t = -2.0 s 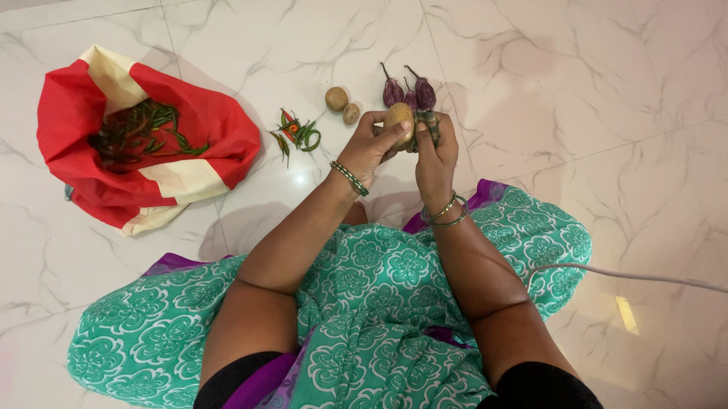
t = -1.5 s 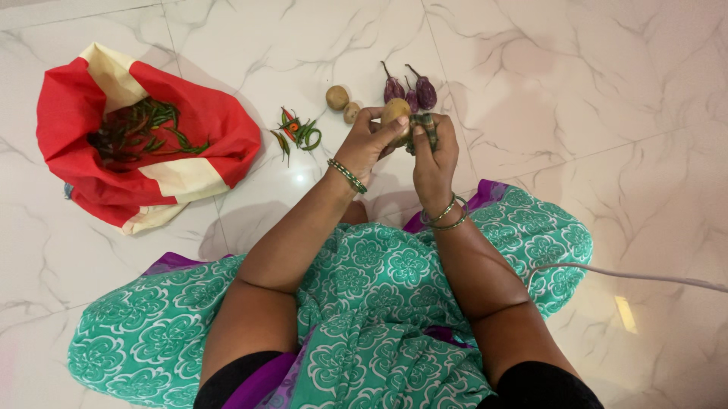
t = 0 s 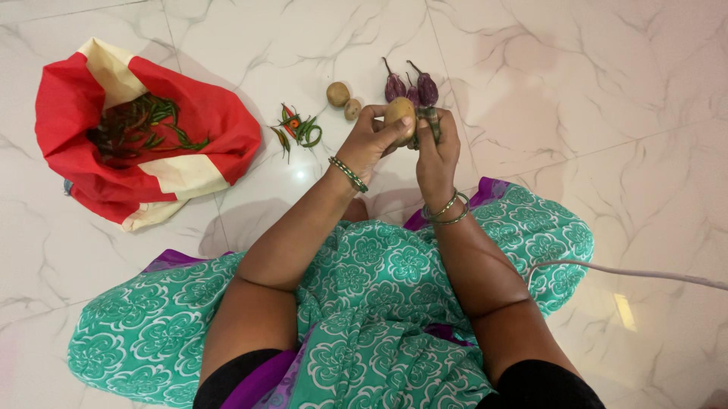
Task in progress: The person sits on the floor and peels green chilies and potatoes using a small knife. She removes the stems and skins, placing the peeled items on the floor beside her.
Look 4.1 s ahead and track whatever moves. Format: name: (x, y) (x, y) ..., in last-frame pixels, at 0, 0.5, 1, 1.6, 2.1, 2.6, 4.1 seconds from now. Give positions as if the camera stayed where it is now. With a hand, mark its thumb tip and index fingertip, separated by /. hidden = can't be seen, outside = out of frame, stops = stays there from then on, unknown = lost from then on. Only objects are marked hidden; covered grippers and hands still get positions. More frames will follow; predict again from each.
large oval potato: (399, 117) (400, 118) (396, 116) (396, 117) (359, 111) (306, 65) (326, 216)
small dark green checkered cloth: (428, 123) (428, 124) (422, 126) (421, 124) (395, 135) (343, 172) (356, 210)
left hand: (406, 119)/(394, 112) (406, 121)/(394, 113) (404, 118)/(392, 112) (401, 114)/(389, 110) (362, 103)/(352, 104) (305, 45)/(311, 64) (329, 189)/(332, 205)
right hand: (422, 121)/(421, 117) (422, 122)/(421, 118) (419, 124)/(418, 122) (416, 121)/(412, 119) (392, 131)/(389, 130) (338, 174)/(344, 182) (348, 196)/(347, 202)

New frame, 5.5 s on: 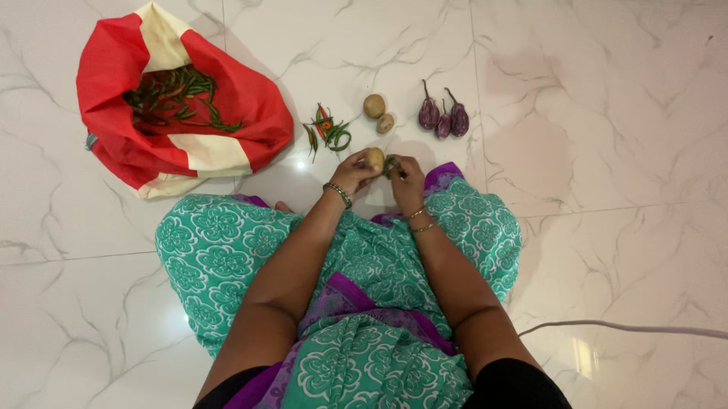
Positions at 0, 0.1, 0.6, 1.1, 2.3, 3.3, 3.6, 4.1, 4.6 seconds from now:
large oval potato: (373, 161) (382, 164) (389, 165) (409, 168) (385, 166) stops
small dark green checkered cloth: (392, 167) (399, 161) (401, 158) hidden (401, 163) (400, 166) (405, 162) stops
left hand: (383, 164)/(379, 145) (389, 168)/(385, 145) (399, 178)/(389, 138) (304, 396)/(360, 367) (387, 163)/(389, 156) (383, 157)/(385, 146) (387, 160)/(387, 146) (388, 161)/(390, 153) (386, 158)/(384, 151)
right hand: (389, 165)/(388, 157) (394, 158)/(393, 150) (397, 160)/(387, 151) (425, 161)/(407, 150) (392, 166)/(393, 151) (397, 168)/(399, 157) (401, 163)/(402, 155) stops

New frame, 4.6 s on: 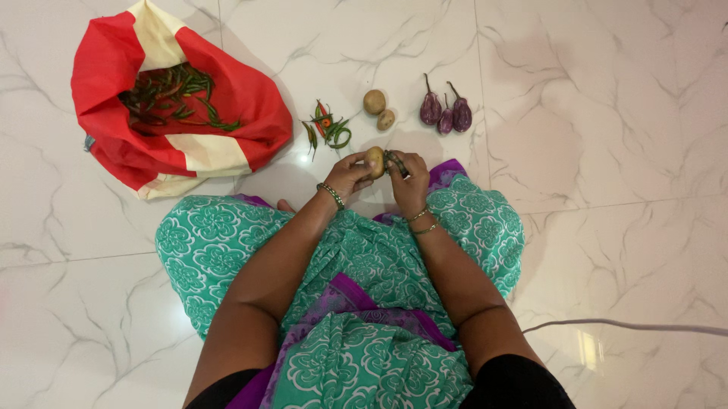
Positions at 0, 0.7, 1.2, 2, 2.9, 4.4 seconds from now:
large oval potato: (374, 162) (375, 164) (376, 170) (372, 170) (349, 164) (357, 162)
small dark green checkered cloth: (395, 162) (394, 164) (393, 164) (389, 164) (365, 173) (374, 161)
left hand: (375, 160)/(374, 153) (377, 160)/(376, 158) (379, 164)/(376, 165) (373, 161)/(372, 165) (355, 153)/(358, 159) (362, 152)/(362, 158)
right hand: (388, 164)/(390, 153) (390, 165)/(389, 155) (390, 165)/(389, 153) (385, 165)/(384, 156) (365, 172)/(367, 163) (370, 161)/(369, 154)

